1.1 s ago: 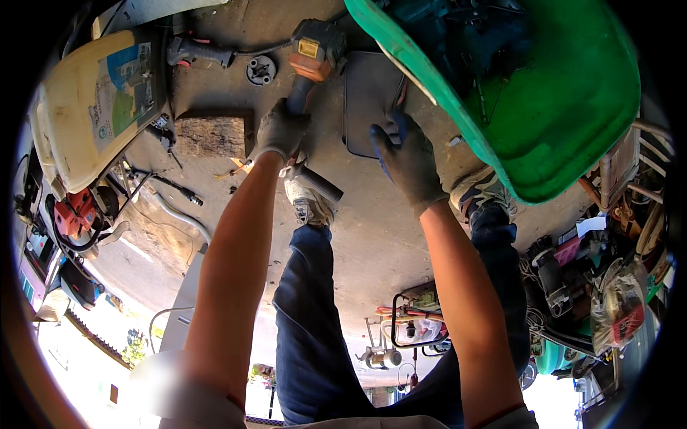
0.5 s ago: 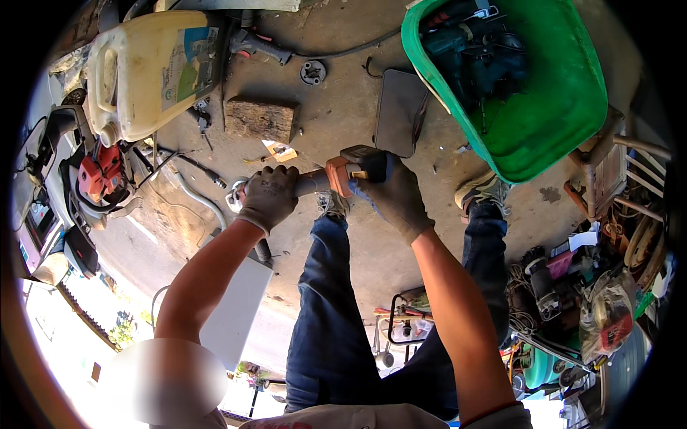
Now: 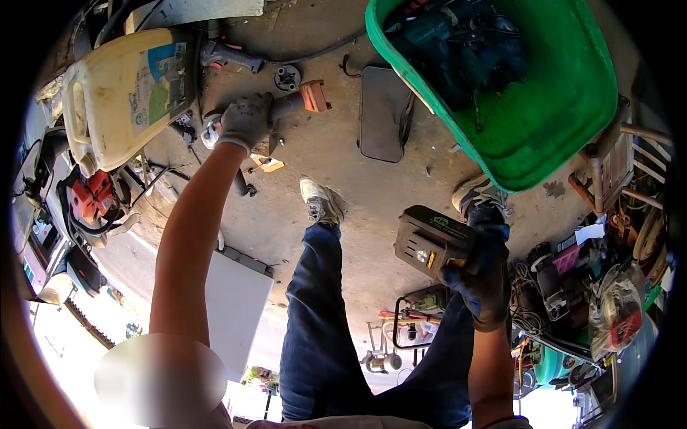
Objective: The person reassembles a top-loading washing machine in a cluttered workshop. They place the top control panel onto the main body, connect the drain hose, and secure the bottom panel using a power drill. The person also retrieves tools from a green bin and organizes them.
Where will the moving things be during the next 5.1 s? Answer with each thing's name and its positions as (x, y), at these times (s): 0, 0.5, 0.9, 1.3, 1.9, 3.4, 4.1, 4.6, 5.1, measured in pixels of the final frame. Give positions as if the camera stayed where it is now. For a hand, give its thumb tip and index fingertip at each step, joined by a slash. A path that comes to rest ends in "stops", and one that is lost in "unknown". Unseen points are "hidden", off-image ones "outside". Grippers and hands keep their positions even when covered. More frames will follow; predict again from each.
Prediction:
orange cordless angle grinder: (264, 110) (273, 65) hidden hidden hidden hidden hidden hidden hidden
black battery pack: (433, 242) (436, 249) (466, 242) (495, 219) (533, 241) (531, 267) (509, 53) (514, 57) (519, 61)
blue impact wrench: (432, 56) (432, 56) (432, 56) (420, 40) (533, 53) (570, 92) (467, 14) (474, 17) (481, 19)
left hand: (268, 114)/(267, 100) (292, 57)/(296, 45) (390, 131)/(403, 108) (458, 68)/(452, 46) (540, 103)/(533, 85) (564, 167)/(555, 143) (479, 22)/(487, 30) (391, 166)/(375, 148) (382, 135)/(364, 117)
right hand: (447, 273)/(452, 233) (461, 279)/(456, 235) (492, 273)/(487, 229) (505, 250)/(507, 220) (563, 250)/(543, 204) (534, 244)/(479, 194) (487, 268)/(473, 220) (431, 301)/(444, 276) (449, 276)/(458, 248)

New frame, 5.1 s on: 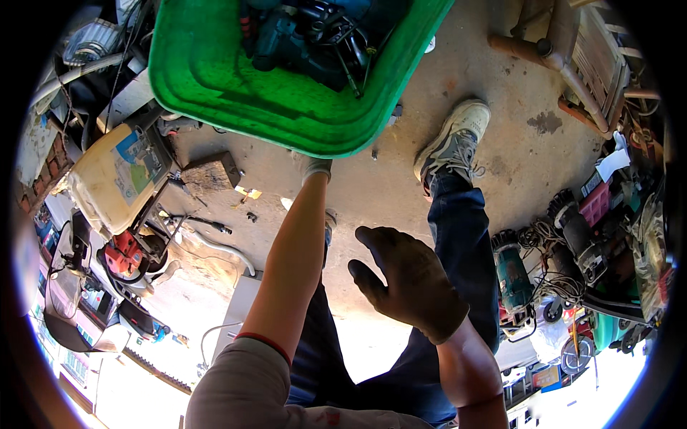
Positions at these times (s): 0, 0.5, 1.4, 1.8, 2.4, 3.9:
orange cordless angle grinder: hidden (164, 93) (164, 93) (199, 98) (88, 188) outside
black and red zip case: hidden (213, 219) (306, 47) stops
left hand: (326, 134)/(304, 124) (243, 292)/(206, 242) (174, 79)/(160, 51) (175, 115)/(170, 112) (37, 275)/(29, 224) (283, 306)/(321, 267)
right hand: (358, 266)/(366, 233) (344, 233)/(356, 200) (351, 227)/(364, 195) (355, 223)/(367, 191) (322, 213)/(335, 186) (299, 234)/(300, 247)

